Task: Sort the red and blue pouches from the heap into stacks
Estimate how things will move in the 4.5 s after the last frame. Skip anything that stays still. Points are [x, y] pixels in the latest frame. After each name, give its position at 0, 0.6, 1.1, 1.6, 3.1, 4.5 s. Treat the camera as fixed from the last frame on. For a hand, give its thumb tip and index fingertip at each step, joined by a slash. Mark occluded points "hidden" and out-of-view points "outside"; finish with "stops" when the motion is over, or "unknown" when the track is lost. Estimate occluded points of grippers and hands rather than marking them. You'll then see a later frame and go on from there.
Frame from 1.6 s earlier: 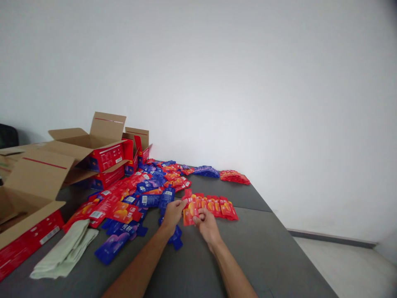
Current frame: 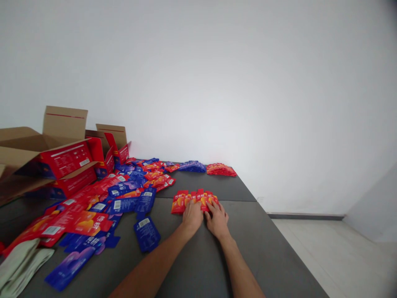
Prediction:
red pouch: hidden hidden hidden [161, 196] [162, 219] [196, 202]
left hand: [201, 210]/[201, 204] [172, 198]/[174, 195] [159, 184]/[162, 179] [158, 196]/[164, 189] [160, 201]/[162, 205] [191, 204]/[195, 205]
right hand: [208, 213]/[207, 203] [188, 207]/[186, 197] [169, 197]/[168, 189] [165, 193]/[161, 196] [169, 222]/[170, 226] [201, 214]/[203, 202]

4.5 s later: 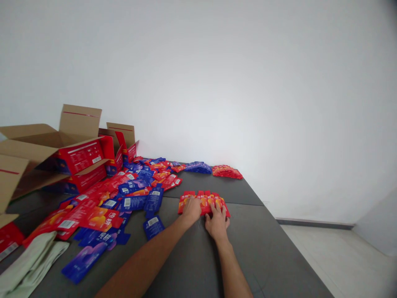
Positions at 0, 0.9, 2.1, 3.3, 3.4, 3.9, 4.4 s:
red pouch: hidden [159, 184] [164, 213] [174, 214] [177, 212] [192, 201] [191, 203]
left hand: [200, 205]/[203, 206] [166, 188]/[167, 187] [160, 192]/[162, 195] [174, 206]/[171, 213] [176, 208]/[174, 212] [190, 205]/[188, 197] [189, 205]/[193, 204]
right hand: [209, 216]/[211, 204] [178, 203]/[176, 193] [168, 219]/[169, 227] [179, 217]/[175, 226] [181, 216]/[177, 225] [206, 212]/[205, 202] [204, 215]/[203, 205]

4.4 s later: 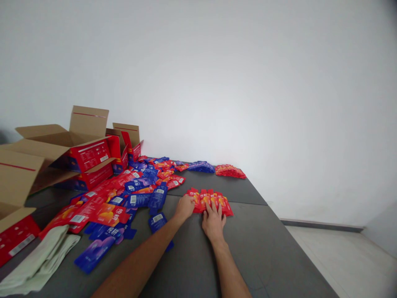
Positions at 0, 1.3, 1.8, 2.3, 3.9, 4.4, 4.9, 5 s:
red pouch: [110, 215] [110, 215] [114, 215] [138, 204] [172, 221] [192, 205] [201, 199] [202, 199]
left hand: [193, 203]/[197, 202] [154, 210]/[158, 203] [115, 219]/[124, 205] [130, 209]/[135, 208] [170, 196]/[170, 203] [190, 211]/[187, 199] unknown
right hand: [207, 213]/[206, 203] [165, 207]/[161, 203] [125, 221]/[127, 212] [143, 213]/[146, 205] [174, 223]/[174, 227] [195, 210]/[196, 204] [206, 207]/[205, 201] [205, 208]/[204, 201]

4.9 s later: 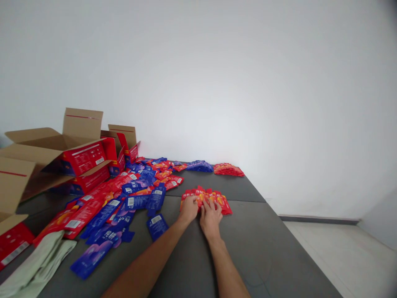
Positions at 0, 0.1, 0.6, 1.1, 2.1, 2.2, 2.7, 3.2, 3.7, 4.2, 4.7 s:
red pouch: hidden hidden hidden hidden [160, 184] [157, 184] [169, 196] [182, 210] [179, 222] [178, 219] [194, 204]
right hand: [204, 207]/[203, 201] [204, 207]/[203, 201] [203, 209]/[202, 201] [185, 196]/[182, 189] [178, 197]/[173, 192] [178, 196]/[174, 190] [175, 199]/[173, 192] [190, 211]/[189, 215] [182, 218]/[180, 224] [184, 215]/[185, 225] unknown

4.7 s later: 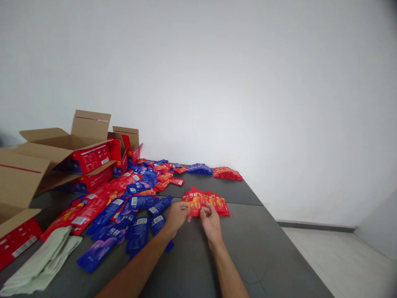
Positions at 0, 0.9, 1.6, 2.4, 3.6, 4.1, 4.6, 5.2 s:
red pouch: [195, 204] [214, 200] [215, 201] hidden hidden hidden hidden hidden
red pouch: hidden hidden hidden hidden [166, 178] [167, 184] [164, 204] [178, 207]
left hand: [193, 209]/[193, 207] [213, 206]/[215, 201] [214, 208]/[216, 203] [173, 200]/[175, 193] [165, 187]/[167, 185] [167, 194]/[172, 187] [165, 219]/[170, 213] [173, 200]/[172, 197]

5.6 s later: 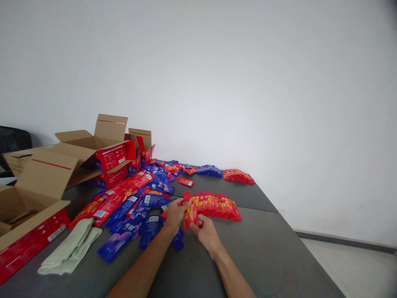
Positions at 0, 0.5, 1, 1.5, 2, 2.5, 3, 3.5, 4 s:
red pouch: [190, 214] [194, 219] [193, 228] [193, 232] [192, 227] [194, 222] [209, 202] [222, 202] [222, 202]
left hand: [191, 202]/[189, 204] [194, 208]/[193, 212] [197, 212]/[196, 217] [196, 211]/[193, 219] [195, 207]/[192, 218] [194, 207]/[194, 214] [206, 211]/[206, 203] [220, 210]/[221, 203] [220, 211]/[221, 206]
right hand: [191, 225]/[191, 222] [195, 226]/[197, 226] [201, 215]/[198, 219] [201, 215]/[199, 221] [201, 214]/[204, 226] [202, 215]/[201, 223] [215, 212]/[215, 207] [229, 211]/[225, 207] [227, 213]/[224, 209]

